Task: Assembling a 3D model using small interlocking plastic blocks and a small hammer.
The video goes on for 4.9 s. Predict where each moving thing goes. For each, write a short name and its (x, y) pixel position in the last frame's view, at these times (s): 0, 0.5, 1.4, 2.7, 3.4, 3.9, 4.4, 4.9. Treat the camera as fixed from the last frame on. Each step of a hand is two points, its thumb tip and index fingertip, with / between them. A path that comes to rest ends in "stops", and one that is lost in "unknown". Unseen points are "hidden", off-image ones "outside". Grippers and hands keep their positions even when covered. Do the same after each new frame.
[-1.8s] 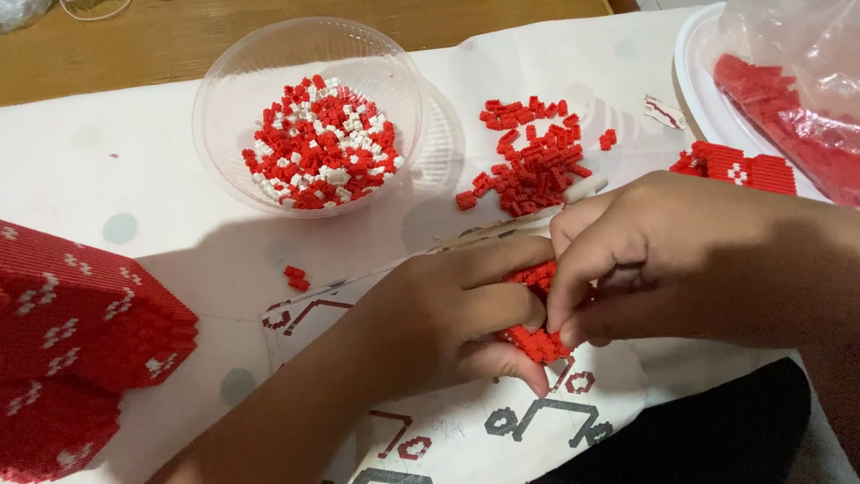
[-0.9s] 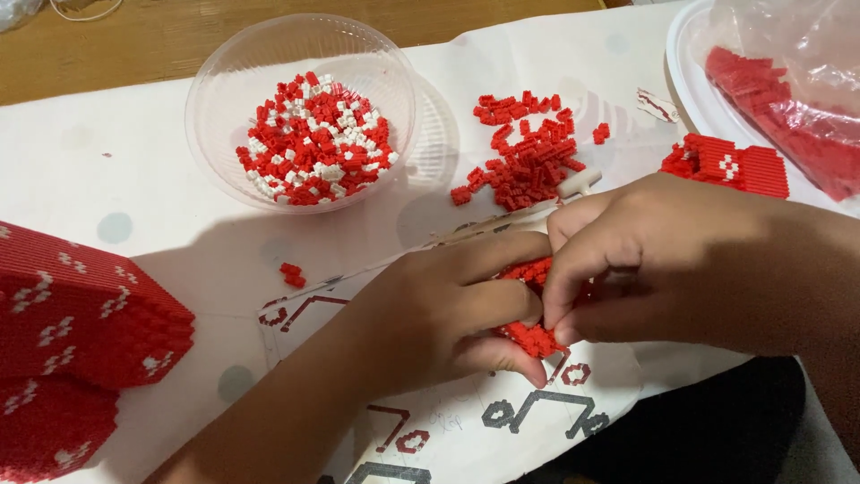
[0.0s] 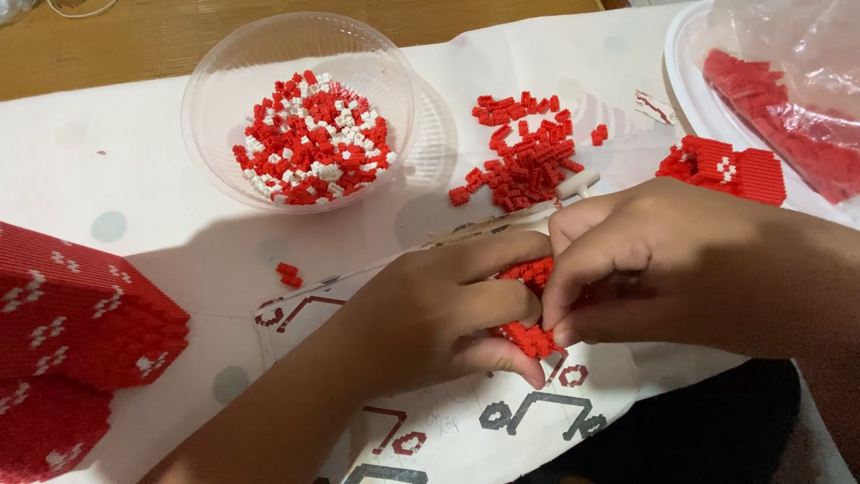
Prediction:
small hollow red block model: (533, 309) (531, 307) (528, 310) (554, 301) (545, 300) (535, 309) (547, 311) (542, 311)
left hand: (542, 374)/(532, 322) (541, 374)/(526, 323) (543, 380)/(525, 326) (559, 363)/(558, 336) (560, 372)/(552, 338) (548, 373)/(549, 325) (551, 380)/(538, 333) (549, 375)/(517, 339)
right hand: (562, 335)/(561, 350) (562, 335)/(557, 345) (563, 343)/(568, 359) (554, 344)/(571, 334) (556, 347)/(560, 338) (563, 345)/(573, 356) (564, 347)/(549, 343) (558, 345)/(559, 343)

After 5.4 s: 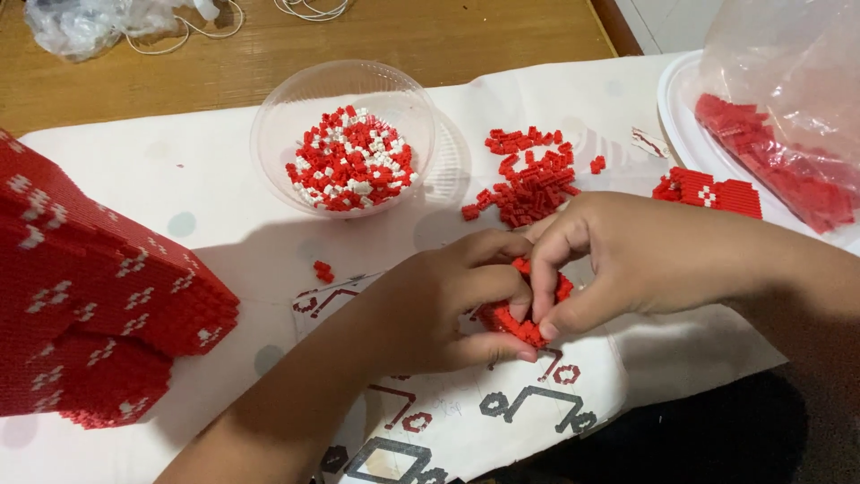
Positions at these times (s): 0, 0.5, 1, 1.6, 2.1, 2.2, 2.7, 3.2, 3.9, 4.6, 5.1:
small hollow red block model: (524, 304) (514, 301) (529, 296) (523, 291) (524, 289) (523, 289) (529, 297) (480, 230) (488, 205) (479, 238) (495, 266)
single tiny red block: hidden hidden hidden hidden hidden hidden hidden (546, 143) hidden hidden (525, 225)
left hand: (527, 359)/(529, 318) (529, 355)/(530, 306) (530, 352)/(544, 316) (528, 331)/(546, 304) (532, 339)/(543, 311) (535, 341)/(544, 307) (537, 358)/(542, 254) (489, 283)/(458, 182) (442, 198)/(464, 165) (490, 288)/(484, 199) (501, 315)/(502, 225)
right hand: (541, 338)/(543, 333) (541, 333)/(554, 329) (558, 320)/(588, 295) (575, 325)/(560, 316) (557, 332)/(553, 324) (546, 334)/(554, 323) (549, 333)/(559, 330) (547, 146)/(555, 107) (548, 168)/(532, 160) (525, 215)/(527, 189) (521, 243)/(521, 212)

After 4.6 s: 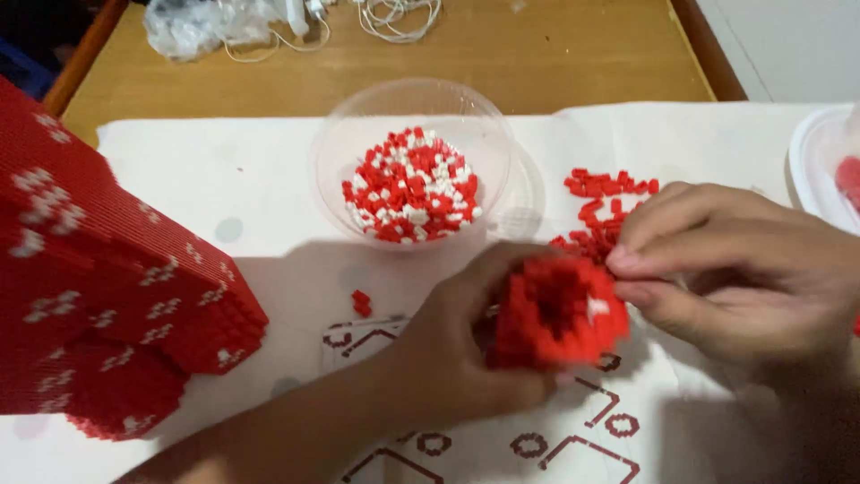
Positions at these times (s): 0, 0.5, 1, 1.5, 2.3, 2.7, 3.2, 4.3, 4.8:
small hollow red block model: (555, 315) (571, 354) (566, 357) (564, 358) (538, 365) (538, 333) (533, 327) (555, 316) (552, 320)
single tiny red block: hidden (617, 306) hidden hidden (619, 321) (571, 368) hidden (571, 361) (566, 354)
left hand: (564, 385)/(566, 264) (575, 425)/(585, 300) (577, 412)/(579, 295) (591, 427)/(570, 296) (580, 427)/(556, 306) (579, 397)/(535, 281) (561, 391)/(537, 283) (571, 383)/(561, 271) (572, 387)/(554, 276)
right hand: (616, 291)/(625, 260) (609, 327)/(615, 288) (562, 350)/(562, 322) (564, 345)/(548, 315) (617, 338)/(639, 304) (573, 388)/(583, 364) (560, 390)/(550, 369) (577, 356)/(570, 331) (576, 356)/(578, 337)

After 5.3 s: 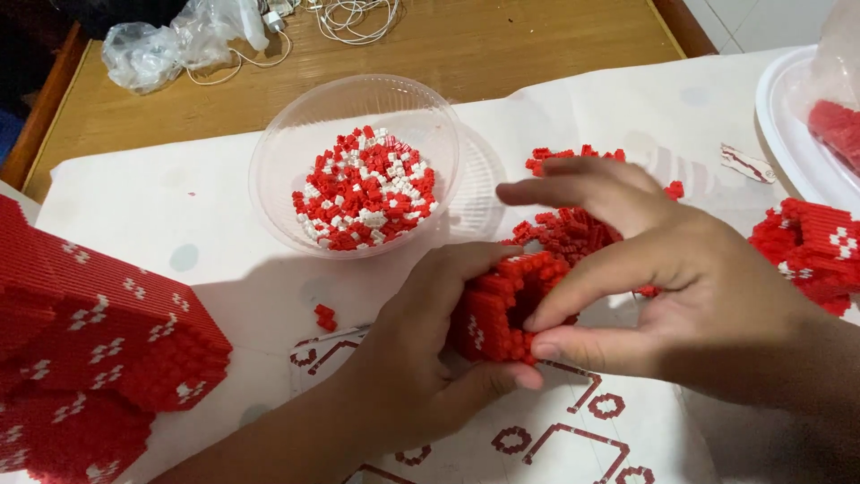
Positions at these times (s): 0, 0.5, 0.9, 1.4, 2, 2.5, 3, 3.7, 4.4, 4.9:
single tiny red block: (527, 342) (530, 348) (537, 346) stops
left hand: (535, 381)/(512, 256) (533, 379)/(524, 264) (521, 388)/(520, 261) (526, 385)/(524, 259) stops
right hand: (541, 349)/(535, 340) (537, 358)/(521, 333) (545, 353)/(541, 339) (556, 361)/(539, 340) (550, 357)/(537, 343) (547, 357)/(535, 342) (541, 355)/(532, 339) (549, 360)/(536, 341) stops

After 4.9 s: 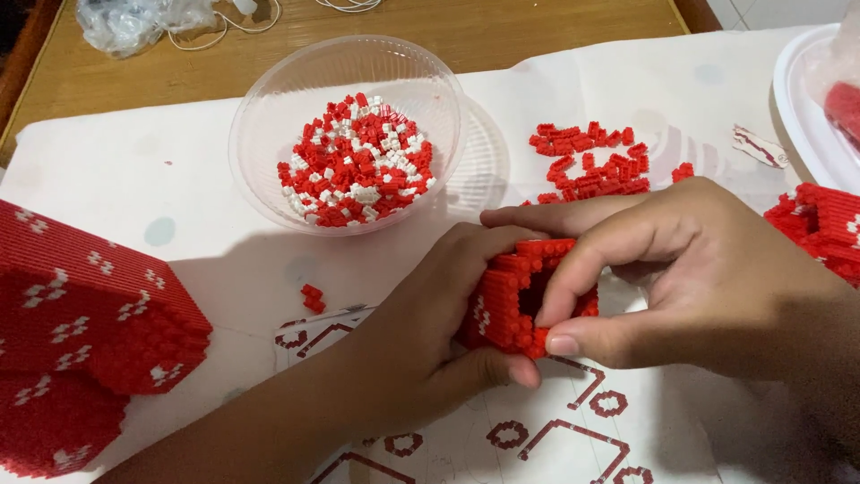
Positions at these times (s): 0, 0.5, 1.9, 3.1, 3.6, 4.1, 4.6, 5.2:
small hollow red block model: (525, 297) (527, 299) (515, 323) (510, 315) (512, 315) (511, 323) (508, 323) (507, 317)
single tiny red block: (540, 336) (540, 338) (554, 366) hidden hidden hidden hidden hidden
left hand: (529, 376)/(534, 244) (528, 378)/(539, 246) (555, 425)/(515, 259) (545, 389)/(535, 317) (549, 387)/(533, 315) (542, 398)/(530, 326) (538, 389)/(504, 334) (540, 388)/(524, 312)
right hand: (553, 344)/(544, 331) (551, 347)/(542, 334) (562, 374)/(557, 362) (533, 367)/(537, 354) (539, 362)/(545, 355) (535, 379)/(553, 361) (526, 374)/(539, 359) (529, 360)/(522, 332)

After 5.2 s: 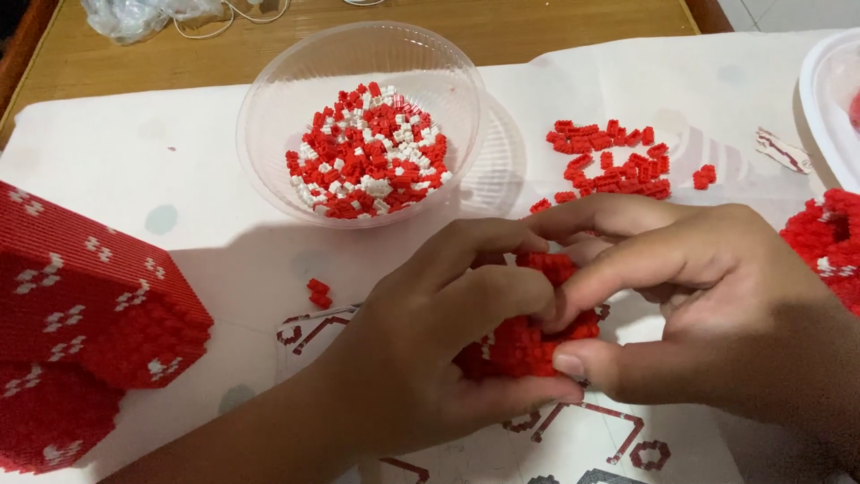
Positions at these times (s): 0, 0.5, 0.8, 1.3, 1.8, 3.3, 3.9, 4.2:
left hand: (570, 397)/(551, 313) (567, 407)/(527, 332) (571, 415)/(533, 332) (579, 407)/(538, 332) (565, 407)/(521, 326) (541, 395)/(517, 324) (544, 384)/(536, 315) (548, 405)/(533, 346)
right hand: (552, 365)/(544, 336) (552, 374)/(571, 364) (555, 374)/(571, 363) (553, 369)/(586, 364) (545, 366)/(541, 347) (548, 345)/(546, 331) (565, 361)/(579, 359) (565, 372)/(599, 373)

